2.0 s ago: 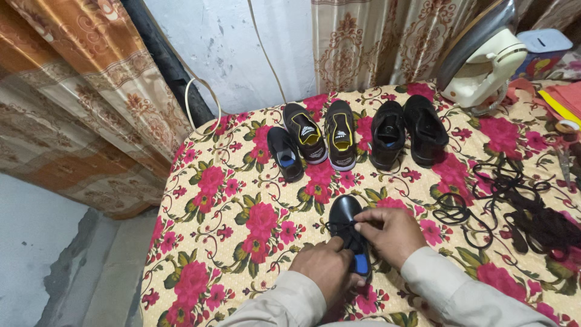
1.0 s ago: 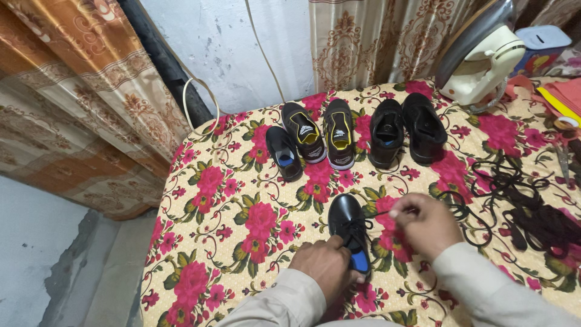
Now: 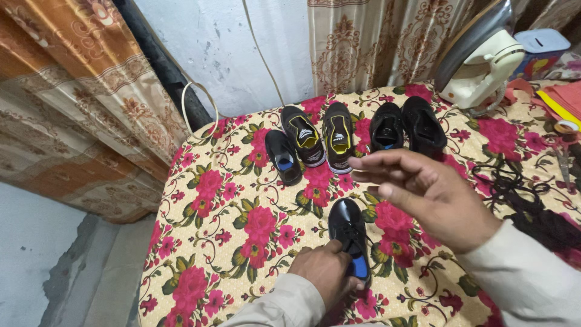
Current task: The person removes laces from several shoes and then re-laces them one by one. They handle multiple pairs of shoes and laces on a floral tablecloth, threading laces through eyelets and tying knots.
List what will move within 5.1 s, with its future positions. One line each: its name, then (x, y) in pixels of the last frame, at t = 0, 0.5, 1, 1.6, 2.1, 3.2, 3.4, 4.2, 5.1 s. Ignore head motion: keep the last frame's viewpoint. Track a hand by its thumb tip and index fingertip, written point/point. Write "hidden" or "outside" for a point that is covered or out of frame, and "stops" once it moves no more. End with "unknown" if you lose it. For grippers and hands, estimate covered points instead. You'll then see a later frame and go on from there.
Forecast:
black shoelace: (350, 234) (349, 232) (369, 223) (383, 214) (349, 236) (343, 234) (344, 234) (353, 229) (368, 223)
left hand: (362, 290)/(341, 272) (362, 288)/(340, 270) (361, 288)/(339, 269) (361, 288)/(338, 270) (361, 288)/(341, 270) (363, 288)/(340, 268) (363, 289)/(340, 271) (362, 287)/(342, 266) (338, 232)/(334, 211)
right hand: (387, 189)/(375, 170) (366, 242)/(370, 234) (422, 211)/(420, 223) (475, 161)/(469, 164) (369, 182)/(356, 183) (362, 234)/(353, 212) (359, 226)/(351, 212) (380, 211)/(376, 215) (431, 188)/(427, 191)

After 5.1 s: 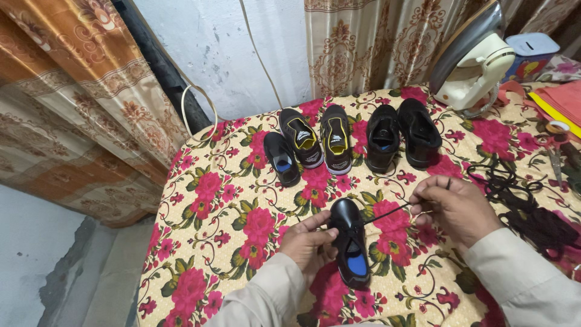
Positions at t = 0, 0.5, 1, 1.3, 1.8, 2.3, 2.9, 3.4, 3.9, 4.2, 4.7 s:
black shoelace: (363, 224) (359, 226) (347, 228) (347, 229) (347, 234) (347, 234) (347, 234) (359, 226) (358, 227) (353, 229) (352, 232)
left hand: (334, 233)/(330, 213) (328, 234)/(327, 208) (269, 204)/(264, 193) (250, 213)/(240, 203) (351, 258)/(337, 244) (339, 251)/(330, 253) (340, 248)/(331, 249) (348, 237)/(349, 229) (346, 244)/(348, 235) (347, 230)/(343, 230) (348, 250)/(348, 250)
right hand: (424, 188)/(420, 191) (413, 197)/(411, 200) (422, 194)/(421, 197) (419, 206)/(419, 204) (352, 247)/(363, 237) (359, 244)/(363, 241) (361, 245)/(368, 242) (358, 255)/(368, 255) (356, 256)/(364, 253) (356, 255)/(365, 257) (358, 257)/(362, 252)

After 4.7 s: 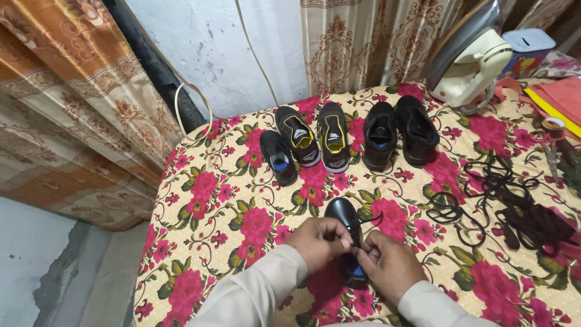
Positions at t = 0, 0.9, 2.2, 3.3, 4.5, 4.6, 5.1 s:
black shoelace: (351, 229) (353, 227) (343, 222) (335, 225) (317, 219) (332, 227) (345, 230)
left hand: (347, 246)/(347, 247) (344, 231)/(347, 224) (323, 203)/(325, 207) (317, 212)/(313, 211) (232, 168)/(234, 167) (220, 179)/(216, 174) (346, 238)/(341, 219)

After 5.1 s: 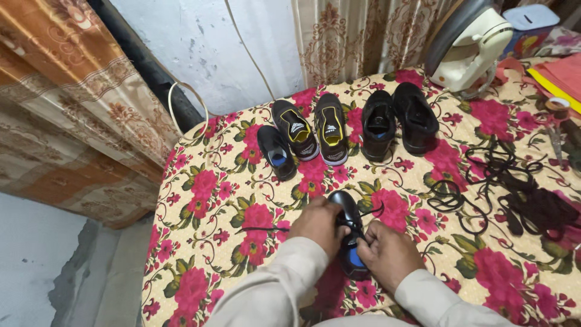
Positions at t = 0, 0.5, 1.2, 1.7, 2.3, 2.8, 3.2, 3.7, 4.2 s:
small black leather shoe with blue insole: (350, 233) (347, 234) (343, 228) (342, 227) (343, 226) (344, 225) (343, 225) (340, 227) (344, 225)
black shoelace: (345, 223) (341, 225) (340, 219) (336, 220) (334, 219) (330, 221) (315, 221) (309, 177) (366, 184)
left hand: (346, 232)/(340, 213) (329, 233)/(328, 225) (324, 228)/(332, 216) (318, 226)/(315, 226) (312, 219)/(314, 223) (319, 242)/(316, 240) (295, 232)/(287, 241) (270, 148)/(271, 162) (322, 214)/(312, 190)
right hand: (359, 242)/(370, 245) (360, 243)/(370, 246) (356, 230)/(365, 228) (356, 230)/(367, 231) (358, 230)/(368, 231) (357, 228)/(370, 230) (358, 228)/(370, 231) (338, 215)/(345, 183) (412, 155)/(400, 156)

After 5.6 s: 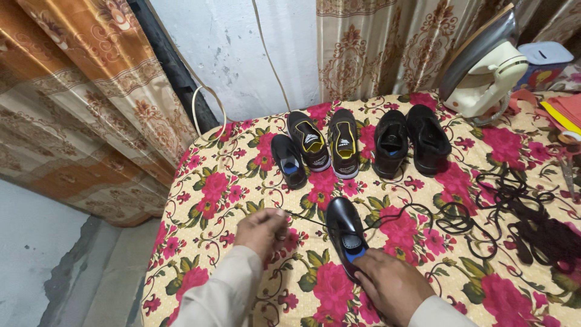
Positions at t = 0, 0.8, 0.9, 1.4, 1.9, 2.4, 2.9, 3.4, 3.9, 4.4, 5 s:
black shoelace: (350, 228) (334, 229) (322, 233) (315, 226) (346, 231) (370, 229) (375, 234) (382, 233) (380, 232) (396, 220) (410, 240)
left hand: (282, 213)/(284, 216) (248, 192)/(253, 199) (271, 201)/(271, 213) (331, 269)/(343, 248) (350, 283)/(359, 259) (351, 286)/(360, 257) (344, 287)/(360, 256) stops
right hand: (359, 275)/(355, 261) (357, 271)/(354, 259) (357, 272)/(354, 259) (361, 235)/(359, 218) (390, 239)/(390, 240) (436, 220)/(427, 225) (433, 201)/(429, 221) (387, 220)/(390, 227) (396, 240)/(406, 252) (432, 206)/(426, 216) (428, 203)/(427, 208)

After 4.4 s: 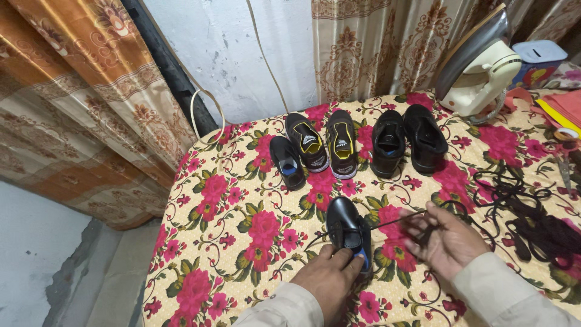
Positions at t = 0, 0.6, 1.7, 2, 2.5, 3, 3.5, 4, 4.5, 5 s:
small black leather shoe with blue insole: (348, 235) (348, 236) (349, 236) (348, 236) (348, 236) (347, 235) (348, 236) (346, 239) (337, 250) (242, 169)
black shoelace: (395, 221) (409, 240) (404, 233) (405, 239) (448, 234) (488, 231) (450, 216) stops
left hand: (341, 291)/(358, 257) (342, 291)/(358, 257) (342, 293)/(359, 257) (342, 293)/(359, 257) (343, 295)/(357, 258) (341, 295)/(356, 257) (345, 295)/(354, 256) (347, 301)/(352, 271) (335, 299)/(331, 283) (247, 196)/(238, 186)
right hand: (431, 206)/(424, 216) (427, 202)/(425, 208) (404, 214)/(391, 221) (408, 209)/(403, 217) (409, 213)/(410, 221) (472, 243)/(470, 228) (519, 197)/(506, 176) (423, 260)/(436, 224) (409, 280)/(424, 242) (388, 309)/(404, 256)

